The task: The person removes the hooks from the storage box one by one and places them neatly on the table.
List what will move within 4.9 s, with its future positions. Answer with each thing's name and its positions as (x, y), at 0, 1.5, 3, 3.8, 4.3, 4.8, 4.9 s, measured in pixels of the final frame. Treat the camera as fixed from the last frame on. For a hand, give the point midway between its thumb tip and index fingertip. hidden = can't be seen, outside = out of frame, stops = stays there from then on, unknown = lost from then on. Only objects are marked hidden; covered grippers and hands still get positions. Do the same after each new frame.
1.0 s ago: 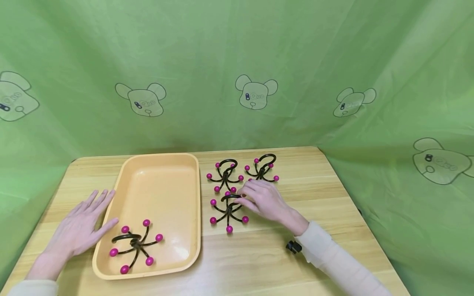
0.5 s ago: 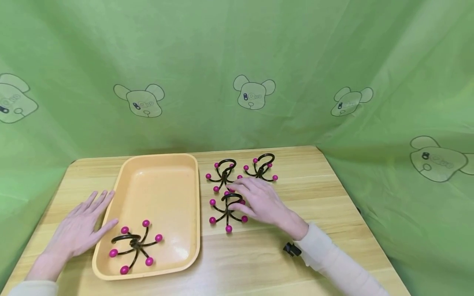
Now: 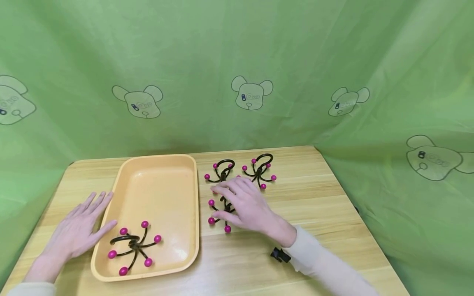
black six-pronged hook with pink ball tips: (136, 246) (136, 246) (138, 247) (145, 248) (149, 243) (159, 237) (162, 235)
right hand: (224, 199) (149, 227) (140, 241) (150, 249) (157, 243) (171, 236) (174, 234)

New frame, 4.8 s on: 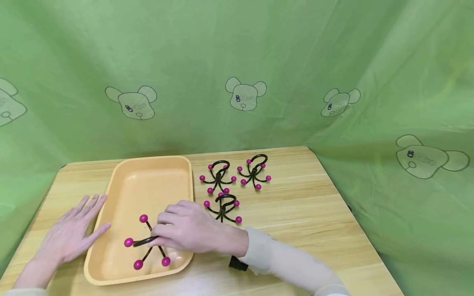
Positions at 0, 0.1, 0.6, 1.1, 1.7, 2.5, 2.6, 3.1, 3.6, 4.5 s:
black six-pronged hook with pink ball tips: (153, 238) (157, 236) (175, 225) (196, 213) (220, 198) (254, 193) (256, 192) (262, 196) (261, 202) (262, 206)
right hand: (165, 237) (168, 235) (189, 223) (214, 209) (242, 191) (276, 182) (278, 181) (282, 185) (280, 190) (280, 192)

